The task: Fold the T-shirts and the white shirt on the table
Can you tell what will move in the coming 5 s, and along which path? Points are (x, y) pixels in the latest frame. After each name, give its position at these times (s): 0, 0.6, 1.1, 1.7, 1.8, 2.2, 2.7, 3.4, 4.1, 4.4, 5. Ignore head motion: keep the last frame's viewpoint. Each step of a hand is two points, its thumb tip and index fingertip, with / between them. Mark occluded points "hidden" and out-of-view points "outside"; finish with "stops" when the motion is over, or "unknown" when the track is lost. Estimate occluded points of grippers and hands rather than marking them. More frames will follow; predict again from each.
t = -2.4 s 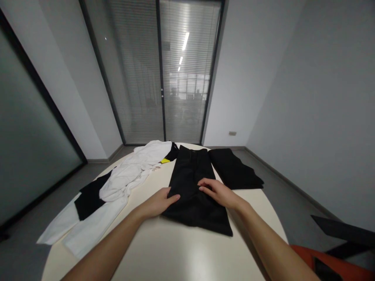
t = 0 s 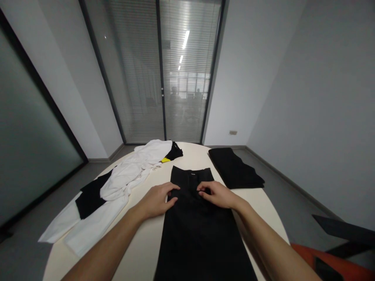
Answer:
black T-shirt: (198, 222) (198, 224) (198, 225) (199, 225) (199, 224) (199, 223) (199, 221) (200, 219) (196, 194) stops
left hand: (175, 199)/(181, 190) (177, 194)/(180, 180) (175, 188)/(179, 174) (175, 186)/(177, 172) (175, 187)/(175, 172) (173, 188)/(178, 180) (176, 186)/(177, 177) (186, 201)/(186, 186) (172, 188)/(171, 176) (172, 198)/(171, 191) (166, 222)/(175, 195)
right hand: (200, 193)/(197, 193) (198, 185)/(195, 185) (200, 181)/(197, 178) (206, 179)/(201, 173) (210, 179)/(205, 172) (216, 182)/(214, 173) (213, 179)/(212, 175) (211, 180)/(210, 170) (202, 185)/(204, 174) (205, 183)/(205, 177) (206, 184)/(205, 176)

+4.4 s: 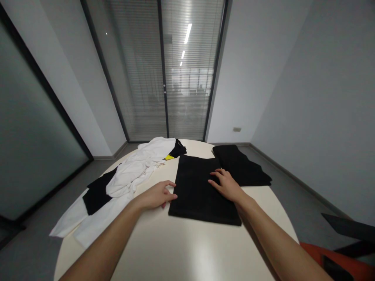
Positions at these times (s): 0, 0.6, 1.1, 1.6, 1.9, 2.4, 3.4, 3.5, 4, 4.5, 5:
black T-shirt: (202, 190) (204, 190) (204, 190) (204, 206) (203, 212) (202, 226) (202, 226) (202, 226) (200, 225) (198, 215) (197, 200)
left hand: (177, 196)/(176, 189) (172, 219)/(180, 192) (197, 225)/(204, 200) (203, 222)/(207, 215) (196, 223)/(201, 199) (187, 201)/(192, 186) (176, 184)/(180, 175) (175, 184)/(180, 178) (174, 180)/(175, 176) (171, 170)/(169, 168) (177, 176)/(176, 173)
right hand: (210, 180)/(210, 175) (211, 182)/(210, 174) (202, 193)/(197, 181) (206, 193)/(201, 192) (206, 192)/(201, 183) (208, 185)/(204, 179) (219, 185)/(217, 180) (220, 185)/(216, 181) (219, 182)/(217, 180) (215, 170)/(214, 167) (216, 172)/(214, 167)

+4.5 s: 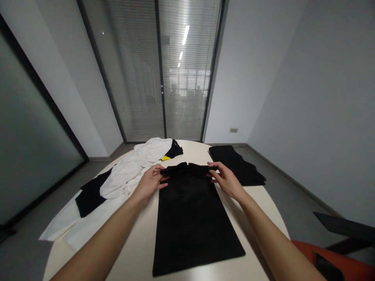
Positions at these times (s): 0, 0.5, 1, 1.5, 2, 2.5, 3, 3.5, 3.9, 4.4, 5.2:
black T-shirt: (192, 215) (191, 201) (190, 203) (190, 199) (189, 199) (190, 192) (190, 195) stops
left hand: (166, 171)/(164, 169) (171, 177)/(171, 173) (161, 191)/(173, 172) (167, 185)/(170, 180) (162, 203)/(166, 197) (162, 201)/(168, 196) (164, 203)/(168, 197) (168, 216)/(174, 199) (169, 183)/(170, 175) (164, 184)/(167, 177) (164, 178)/(165, 177)
right hand: (210, 170)/(209, 167) (210, 173)/(209, 167) (212, 182)/(212, 182) (210, 179)/(213, 180) (216, 203)/(216, 200) (211, 205)/(211, 201) (215, 210)/(214, 206) (212, 185)/(209, 184) (207, 177)/(207, 175) (210, 184)/(207, 178) (211, 179)/(213, 179)

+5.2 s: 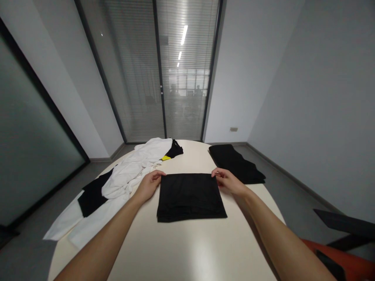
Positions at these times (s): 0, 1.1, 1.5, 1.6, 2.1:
left hand: (164, 178)/(165, 176) (162, 179)/(166, 179) (168, 179)/(168, 178) (168, 181)/(168, 178) (180, 198)/(183, 179)
right hand: (211, 177)/(213, 178) (186, 213)/(183, 210) (193, 210)/(190, 211) (194, 211)/(190, 212) (191, 193)/(188, 176)

